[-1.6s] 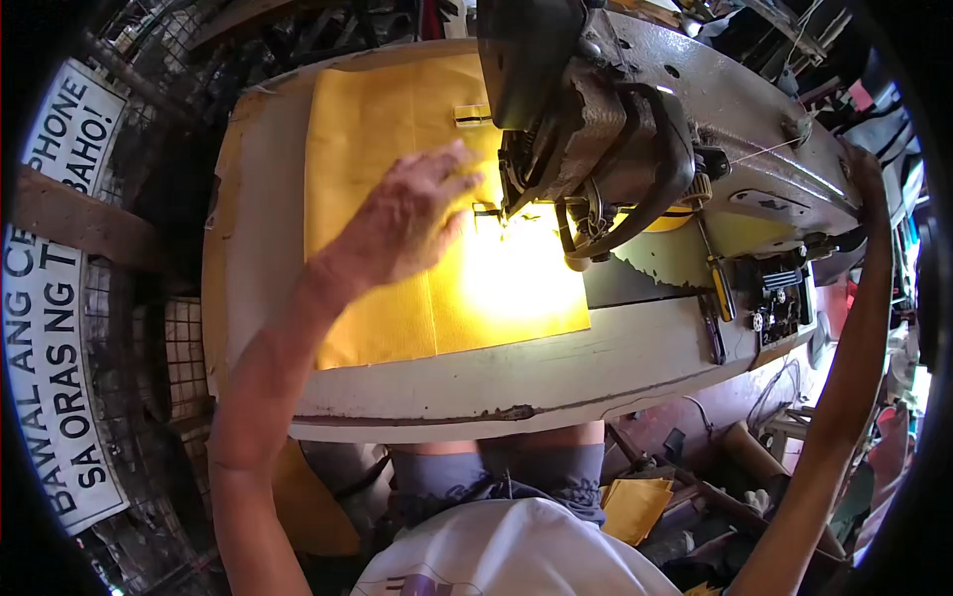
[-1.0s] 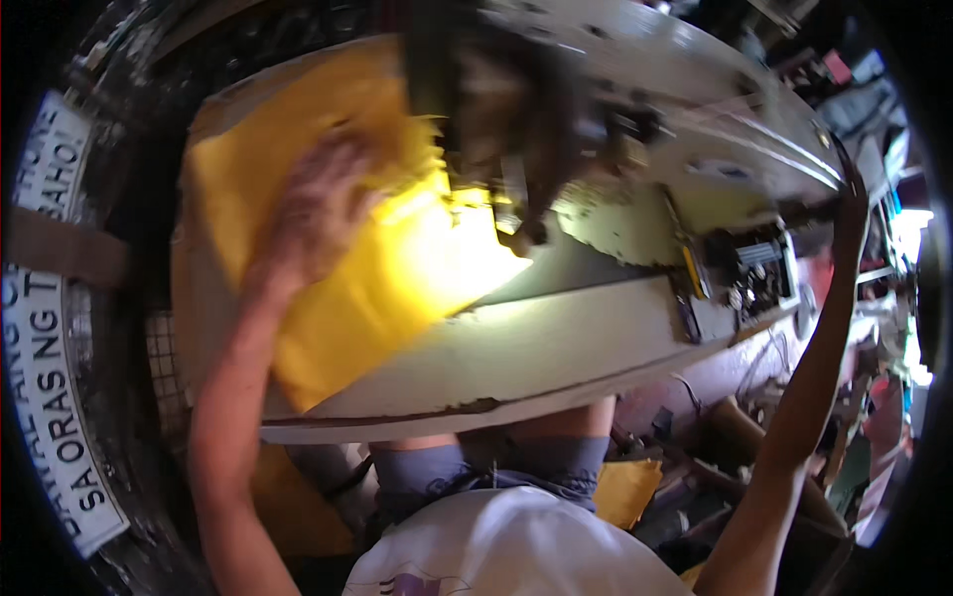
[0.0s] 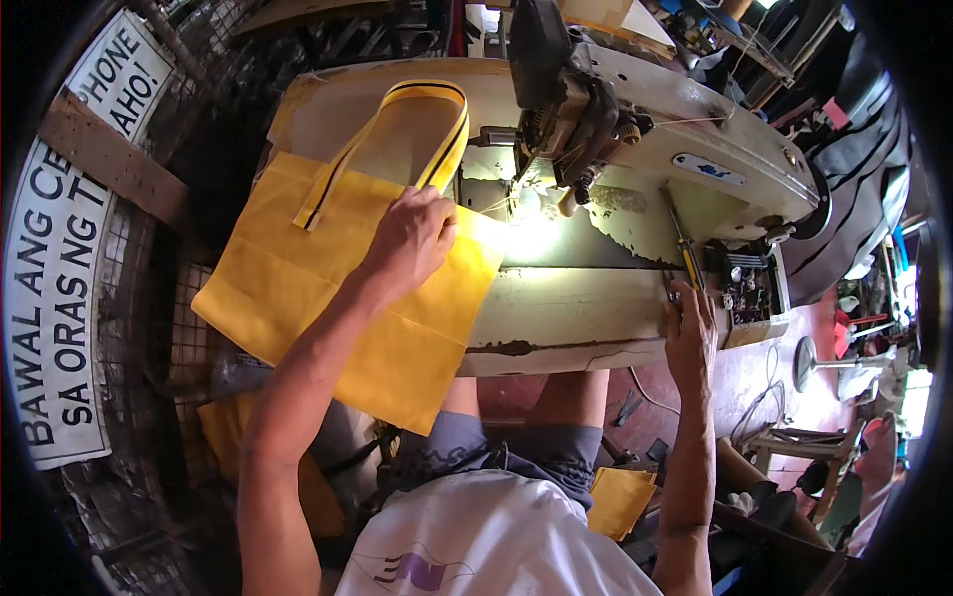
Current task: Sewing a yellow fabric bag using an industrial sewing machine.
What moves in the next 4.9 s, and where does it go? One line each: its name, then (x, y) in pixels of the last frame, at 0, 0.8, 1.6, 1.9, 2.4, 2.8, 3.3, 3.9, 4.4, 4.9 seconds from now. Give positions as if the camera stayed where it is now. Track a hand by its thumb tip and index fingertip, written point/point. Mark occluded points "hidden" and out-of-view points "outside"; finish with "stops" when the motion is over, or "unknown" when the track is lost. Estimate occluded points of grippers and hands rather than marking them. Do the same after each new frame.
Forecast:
yellow bag panel with striped handle: (350, 291) (368, 299) (289, 274) (288, 277) (362, 235) (358, 235) (355, 274) (348, 256) (344, 256) (419, 278)
dark thread snips: (672, 292) (479, 260) (450, 261) (400, 232) (676, 288) (671, 282) (673, 293) stops
left hand: (449, 224)/(442, 219) (463, 212)/(460, 212) (331, 235)/(345, 234) (328, 234)/(342, 233) (407, 180)/(390, 143) (379, 259)/(359, 229) (382, 463)/(380, 416) (508, 259)/(505, 208) (485, 195)/(489, 149) (342, 257)/(327, 210)
right hand: (672, 305)/(674, 288) (479, 254)/(480, 256) (457, 275)/(472, 263) (401, 245)/(415, 237) (662, 278)/(675, 268) (665, 277)/(678, 264) (605, 293)/(607, 269) (426, 364)/(422, 323) (434, 348)/(446, 307) (541, 339)/(552, 316)

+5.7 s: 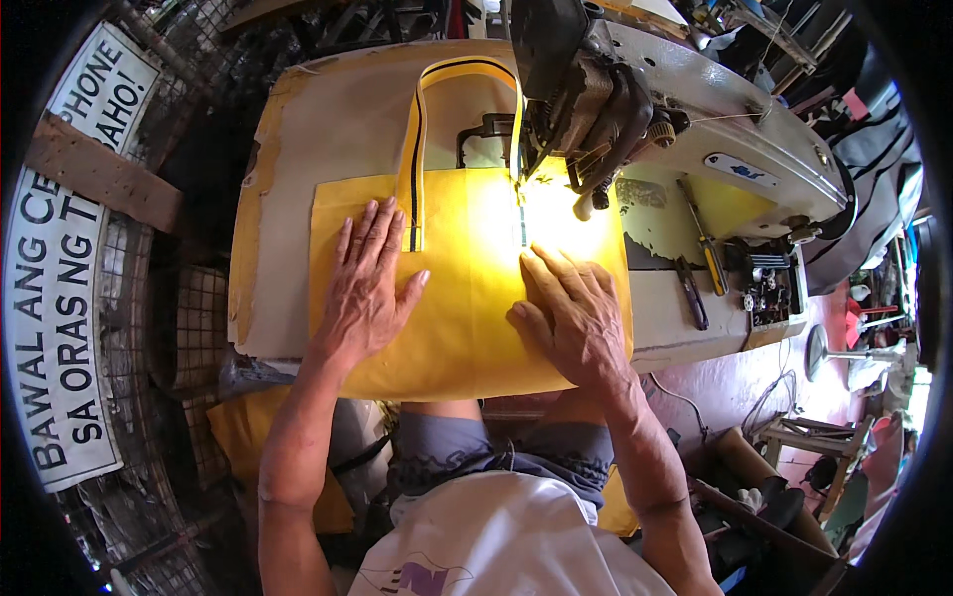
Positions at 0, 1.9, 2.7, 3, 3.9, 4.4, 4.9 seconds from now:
yellow bag panel with striped handle: (469, 283) (476, 259) stops
yellow fabric pocket piece: hidden (625, 497) (530, 342) (532, 335) (517, 312) stops
right hand: (524, 310)/(536, 256) (654, 500)/(661, 498) (606, 373)/(597, 337) (591, 391)/(590, 362) (590, 328)/(608, 302) (590, 330)/(598, 303) (593, 345)/(599, 298)

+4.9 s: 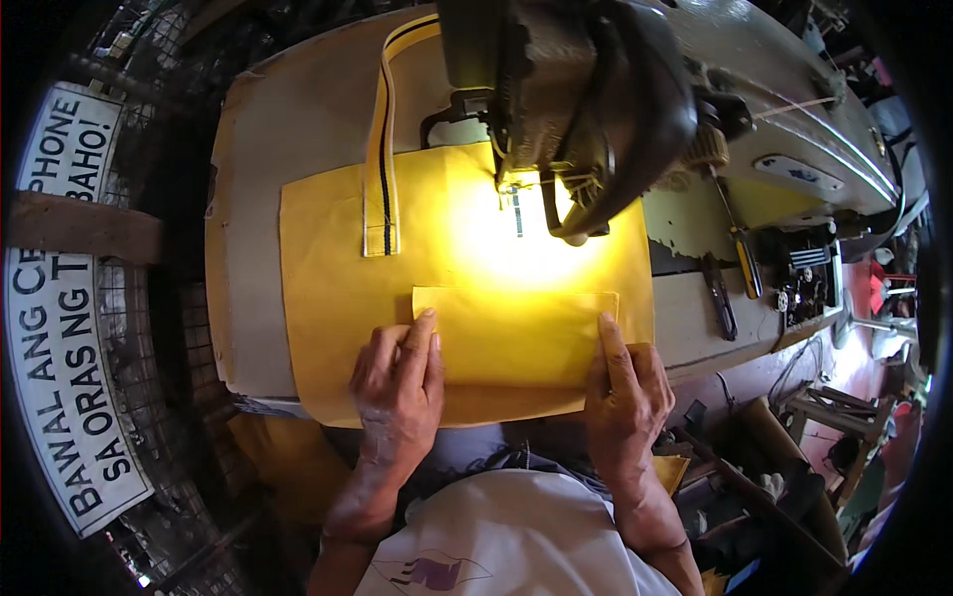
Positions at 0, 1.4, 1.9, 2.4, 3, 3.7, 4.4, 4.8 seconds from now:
yellow fabric pocket piece: (514, 337) (514, 329) (490, 320) (493, 317) (499, 308) (495, 316) (495, 322) (617, 428)
left hand: (435, 343)/(431, 309) (428, 337)/(436, 302) (405, 328)/(411, 292) (451, 374)/(451, 343) (507, 423)/(493, 344) (440, 415)/(421, 346) (477, 409)/(446, 349) (563, 474)/(564, 429)
right hand: (602, 362)/(609, 313) (599, 358)/(607, 312) (578, 336)/(584, 293) (550, 388)/(545, 339) (516, 421)/(528, 352) (470, 425)/(487, 354) (567, 370)/(591, 347) (547, 491)/(563, 510)

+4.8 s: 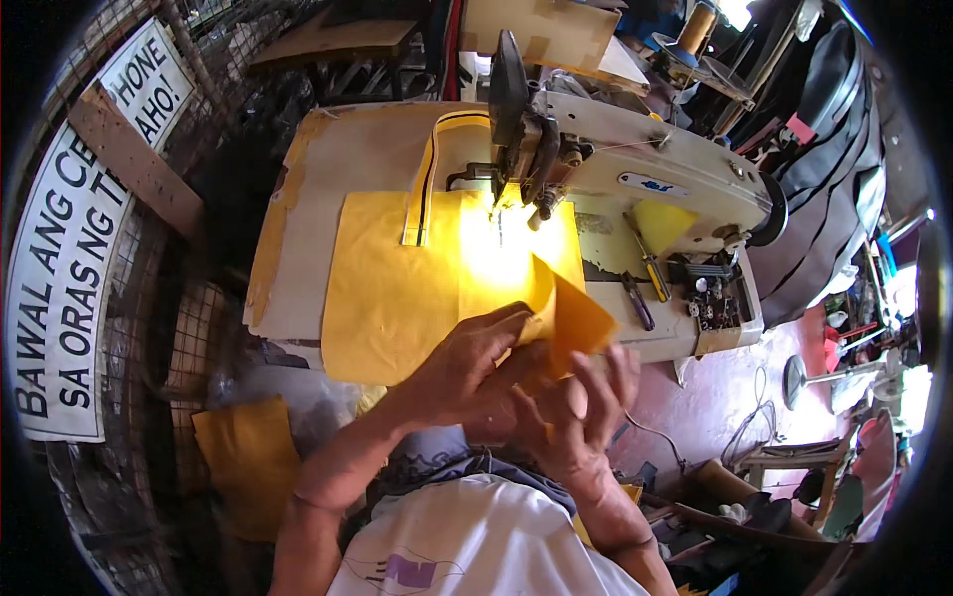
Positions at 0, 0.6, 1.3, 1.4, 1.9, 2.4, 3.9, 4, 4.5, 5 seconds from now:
yellow fabric pocket piece: (563, 316) (452, 278) (424, 274) (424, 273) (418, 270) (415, 264) (428, 272) stops
left hand: (534, 341)/(531, 321) (405, 230)/(392, 237) (363, 335)/(365, 317) (362, 335)/(365, 320) (365, 324)/(355, 318) (363, 327)/(354, 316) (445, 377)/(423, 332) (450, 377)/(430, 330) (452, 388)/(444, 325) (448, 391)/(444, 325)
right hand: (520, 398)/(535, 384) (472, 382)/(457, 338) (404, 340)/(400, 323) (405, 341)/(400, 324) (410, 349)/(387, 322) (415, 352)/(381, 325) (447, 321)/(442, 287) (450, 323)/(444, 289) (486, 320)/(482, 287) (474, 356)/(463, 330)

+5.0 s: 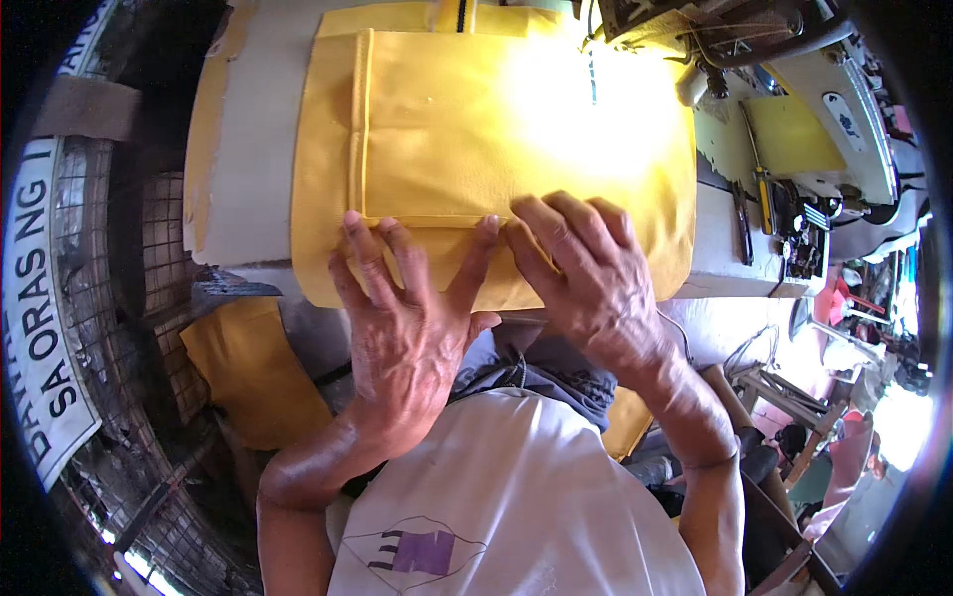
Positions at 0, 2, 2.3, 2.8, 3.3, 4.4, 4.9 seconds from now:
yellow fabric pocket piece: (476, 130) (498, 201) (501, 203) (503, 204) (505, 207) (509, 210) (511, 221)
left hand: (487, 315)/(490, 222) (585, 132)/(578, 104) (591, 132)/(600, 93) (468, 117)/(461, 71) (426, 124)/(411, 88) (418, 123)/(408, 100) (415, 123)/(406, 116)
right hand: (536, 277)/(522, 235) (588, 258)/(600, 225) (590, 235)/(601, 217) (600, 175)/(604, 154) (598, 178)/(604, 150) (604, 179)/(607, 148) (602, 196)/(607, 166)

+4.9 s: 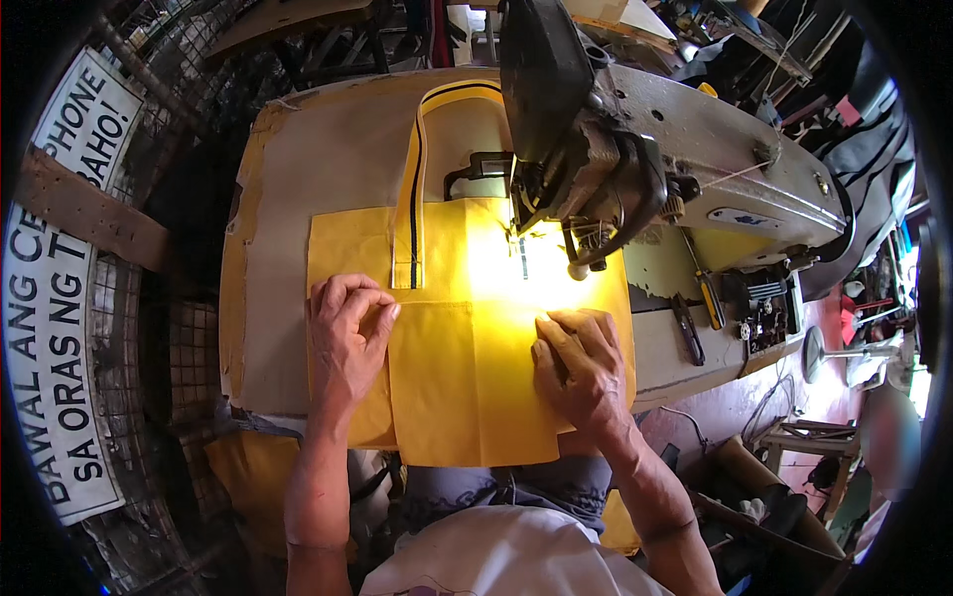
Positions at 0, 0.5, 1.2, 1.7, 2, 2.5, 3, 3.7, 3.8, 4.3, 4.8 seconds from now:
yellow bag panel with striped handle: (469, 305) (469, 305) (469, 305) (469, 305) (471, 314) (467, 316) (466, 313) (454, 311) (453, 310) (451, 314) (452, 306)
yellow fabric pocket piece: (472, 381) (472, 380) (471, 383) (468, 381) (470, 383) (468, 382) (469, 378) (448, 352) (447, 349) (448, 364) (445, 341)
left hand: (394, 310)/(386, 305) (392, 311)/(388, 307) (391, 314)/(391, 298) (530, 350)/(530, 307) (532, 354)/(533, 302) (534, 357)/(532, 302) (544, 363)/(530, 300) (515, 329)/(501, 265) (513, 329)/(501, 266) (514, 343)/(500, 275) (516, 323)/(496, 256)
right hand: (546, 347)/(545, 323) (549, 349)/(547, 324) (547, 346)/(547, 320) (550, 342)/(544, 318) (558, 348)/(553, 319) (561, 347)/(552, 318) (560, 338)/(553, 314) (536, 317)/(524, 280) (536, 320)/(525, 282) (539, 328)/(527, 293) (539, 307)/(528, 270)

